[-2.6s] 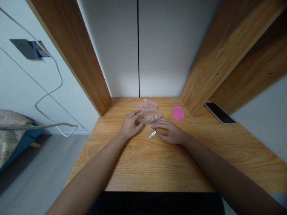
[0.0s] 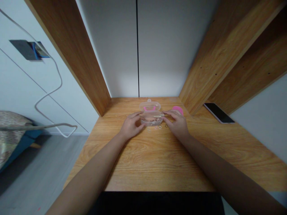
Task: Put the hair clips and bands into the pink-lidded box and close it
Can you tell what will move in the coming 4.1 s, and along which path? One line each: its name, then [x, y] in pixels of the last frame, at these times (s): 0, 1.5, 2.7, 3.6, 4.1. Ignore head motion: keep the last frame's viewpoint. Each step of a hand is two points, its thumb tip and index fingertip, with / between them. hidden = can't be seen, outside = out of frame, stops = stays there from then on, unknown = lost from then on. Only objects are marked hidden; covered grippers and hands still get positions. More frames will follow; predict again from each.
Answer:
pink oval lid: [178, 111] [165, 113] [152, 114] stops
silver metal hair clips: [158, 116] [152, 117] hidden hidden hidden
left hand: [144, 124]/[144, 120] [143, 122]/[142, 119] [145, 124]/[142, 111] [144, 123]/[145, 113] [144, 123]/[145, 113]
right hand: [163, 117]/[162, 113] [169, 119]/[166, 114] [164, 120]/[156, 117] [157, 123]/[156, 114] [158, 122]/[157, 111]

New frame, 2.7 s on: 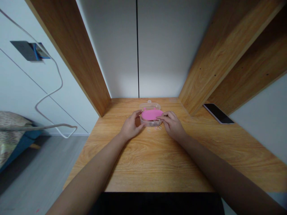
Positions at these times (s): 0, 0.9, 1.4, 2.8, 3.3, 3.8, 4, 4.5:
left hand: [145, 124]/[142, 112] [144, 124]/[145, 114] [144, 124]/[145, 114] stops
right hand: [164, 120]/[155, 118] [157, 124]/[155, 115] [158, 123]/[157, 111] [159, 122]/[155, 113] [159, 122]/[156, 113] [164, 117]/[161, 114] [167, 117]/[166, 117] [161, 126]/[163, 124]

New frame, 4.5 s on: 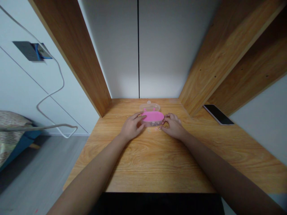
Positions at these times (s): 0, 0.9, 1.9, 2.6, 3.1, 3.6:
right hand: [161, 127]/[163, 125] [162, 127]/[163, 128] [164, 122]/[164, 121] [167, 122]/[166, 121] [165, 123]/[166, 123] [166, 118]/[167, 118]

